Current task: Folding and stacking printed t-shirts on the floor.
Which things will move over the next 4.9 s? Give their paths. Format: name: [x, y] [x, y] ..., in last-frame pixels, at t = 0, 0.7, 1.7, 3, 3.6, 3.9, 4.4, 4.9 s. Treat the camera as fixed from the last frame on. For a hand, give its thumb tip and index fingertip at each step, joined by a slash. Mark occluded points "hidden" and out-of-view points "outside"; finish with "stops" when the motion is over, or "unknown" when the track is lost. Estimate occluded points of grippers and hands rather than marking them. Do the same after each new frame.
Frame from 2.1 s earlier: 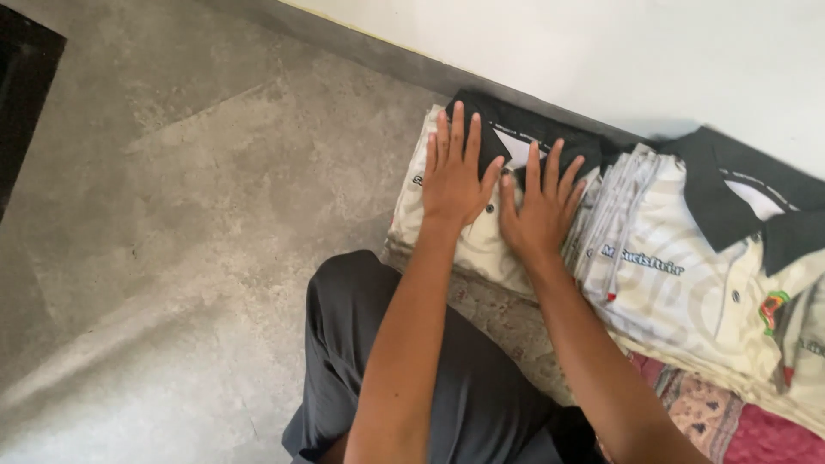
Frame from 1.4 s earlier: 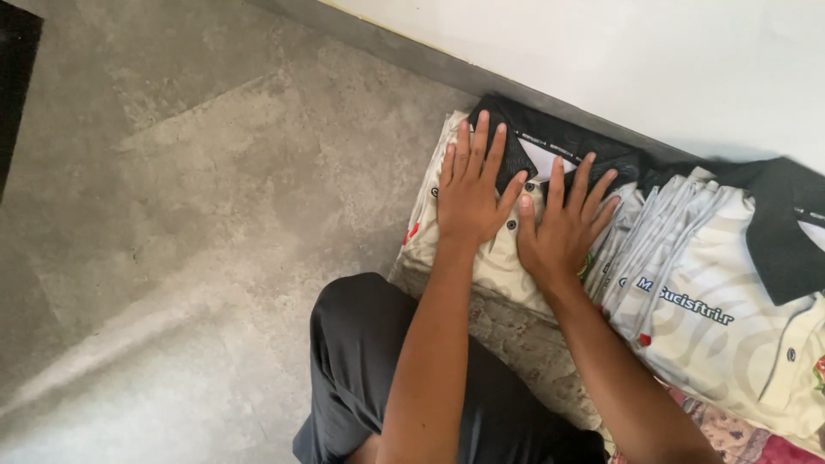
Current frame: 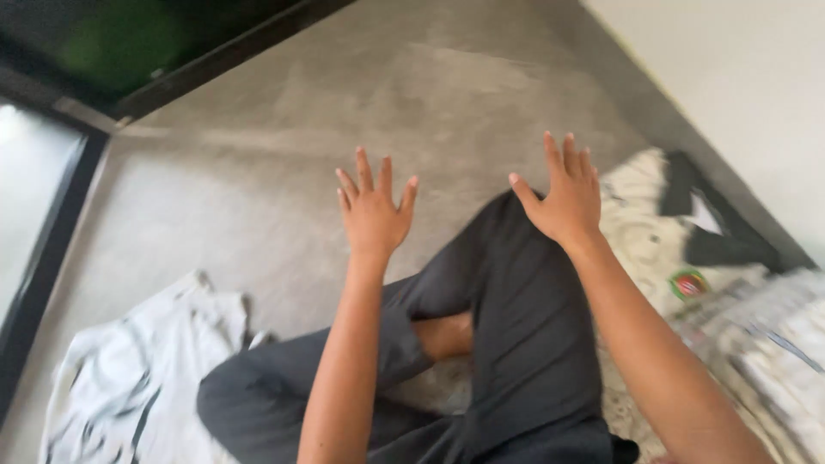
white patterned KARTIKA 05 shirt with dark collar: [122, 406] [122, 406] [122, 406] outside outside outside outside outside
left hand: [418, 182]/[386, 162] outside outside outside outside outside outside outside
right hand: [514, 179]/[549, 136] [192, 388]/[202, 345] [217, 427]/[192, 399] [183, 408]/[208, 370] [169, 435]/[196, 424] [208, 368]/[209, 362] [197, 398]/[189, 398] [190, 405]/[193, 401]

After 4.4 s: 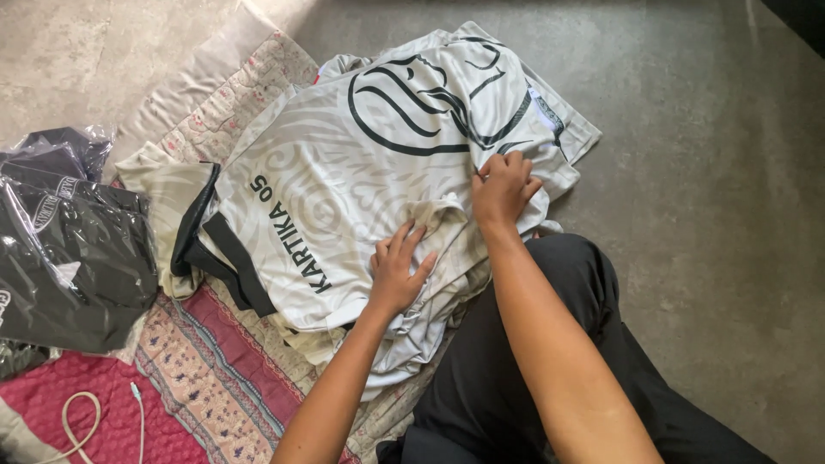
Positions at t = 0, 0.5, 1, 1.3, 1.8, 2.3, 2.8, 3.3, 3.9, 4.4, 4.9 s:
white patterned KARTIKA 05 shirt with dark collar: [374, 180] [377, 178] [389, 172] [384, 178] [386, 181] [391, 179] [392, 169] [393, 166] [423, 172] [571, 140] [775, 229]
left hand: [436, 256]/[425, 228] [433, 309]/[400, 269] [343, 259]/[334, 246] [365, 328]/[365, 286] [365, 320]/[364, 295] [384, 331]/[371, 302] [367, 316]/[374, 275] [335, 327]/[343, 306] [400, 298]/[414, 268] [538, 224]/[559, 205] [676, 225]/[704, 218]
right hand: [476, 181]/[484, 178] [473, 179]/[477, 180] [507, 163]/[512, 162] [521, 148]/[530, 149] [565, 181]/[586, 192] [601, 147]/[624, 125] [604, 188]/[585, 166] [602, 151]/[578, 146] [628, 174]/[620, 165] [776, 225]/[765, 226] outside

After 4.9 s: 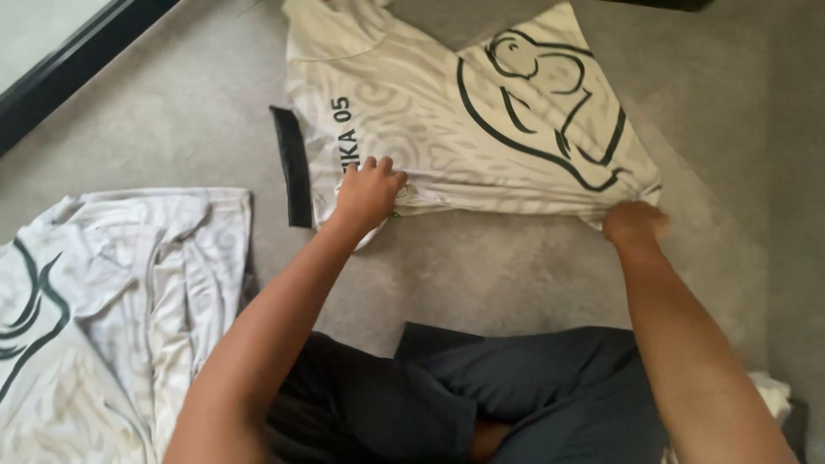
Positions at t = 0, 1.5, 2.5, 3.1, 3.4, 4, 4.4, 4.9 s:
white patterned KARTIKA 05 shirt with dark collar: [458, 135] [502, 182] [488, 190] [474, 172] [483, 170] [478, 174] [474, 163] [477, 169]
left hand: [386, 201]/[397, 180] [418, 190]/[402, 161] [410, 146]/[387, 122] [400, 115]/[377, 86] [389, 146]/[381, 97] [370, 285]/[362, 215] [350, 282]/[351, 244] [347, 259]/[361, 234]
right hand: [626, 220]/[626, 223] [616, 195]/[623, 170] [591, 167]/[604, 144] [564, 145]/[580, 118] [575, 164]/[586, 137] [560, 275]/[565, 261] [554, 288]/[560, 272] [557, 279]/[563, 270]

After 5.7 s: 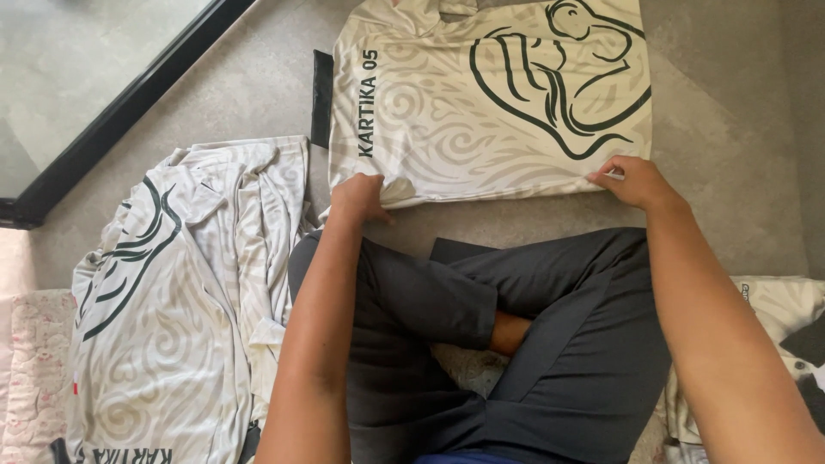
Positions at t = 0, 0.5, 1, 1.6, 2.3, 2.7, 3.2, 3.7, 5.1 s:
white patterned KARTIKA 05 shirt with dark collar: [483, 110] [475, 109] [469, 107] [488, 108] [498, 118] [513, 112] [505, 111] [509, 117] [495, 133]
left hand: [392, 224]/[376, 188] [363, 219]/[361, 188] [356, 210]/[358, 194] [348, 215]/[356, 205] [360, 152]/[338, 129] [361, 163]/[340, 168] [349, 165]/[335, 167] [361, 192]/[352, 154] [355, 148]/[349, 141]
right hand: [594, 179]/[599, 176] [622, 188]/[622, 184] [632, 166]/[624, 161] [651, 193]/[660, 192] [667, 168]/[678, 152] [660, 173]/[692, 157] [676, 146]/[687, 145] [663, 188]/[657, 172] [654, 167]/[649, 164]

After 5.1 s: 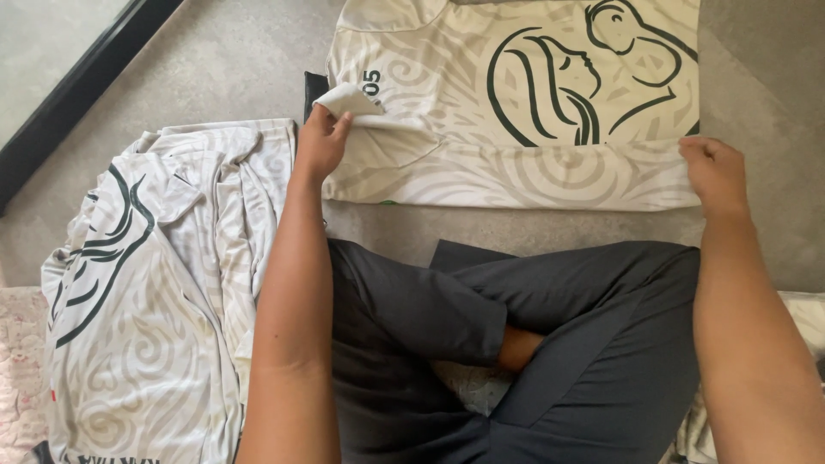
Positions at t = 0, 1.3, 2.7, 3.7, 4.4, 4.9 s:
white patterned KARTIKA 05 shirt with dark collar: [509, 106] [516, 120] [517, 101] [497, 90] stops
left hand: [346, 118]/[339, 109] [324, 113]/[299, 72] [343, 168]/[319, 141] [408, 130]/[406, 110] [440, 155]/[442, 120] [463, 183]/[466, 129]
right hand: [688, 151]/[682, 147] [685, 169]/[686, 168] [715, 158]/[718, 162] [648, 130]/[645, 124] [599, 137]/[603, 109] [516, 180]/[511, 132]

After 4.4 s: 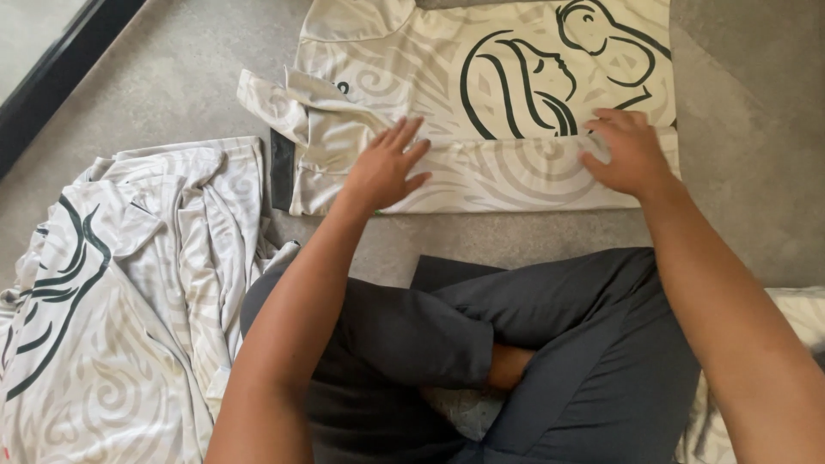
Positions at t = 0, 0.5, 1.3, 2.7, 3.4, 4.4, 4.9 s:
white patterned KARTIKA 05 shirt with dark collar: [480, 110] [480, 108] [472, 113] [501, 135] [502, 139] [506, 136] [506, 133]
left hand: [426, 179]/[427, 144] [451, 207]/[451, 152] [413, 145]/[405, 113] [348, 156]/[338, 148] [317, 183]/[311, 188] [315, 212]/[304, 199] [453, 195]/[449, 163]
right hand: [584, 157]/[587, 128] [504, 204]/[496, 154] [573, 137]/[568, 110] [549, 189]/[544, 150] [518, 215]/[509, 178] [518, 212]/[509, 174] [517, 196]/[514, 160]

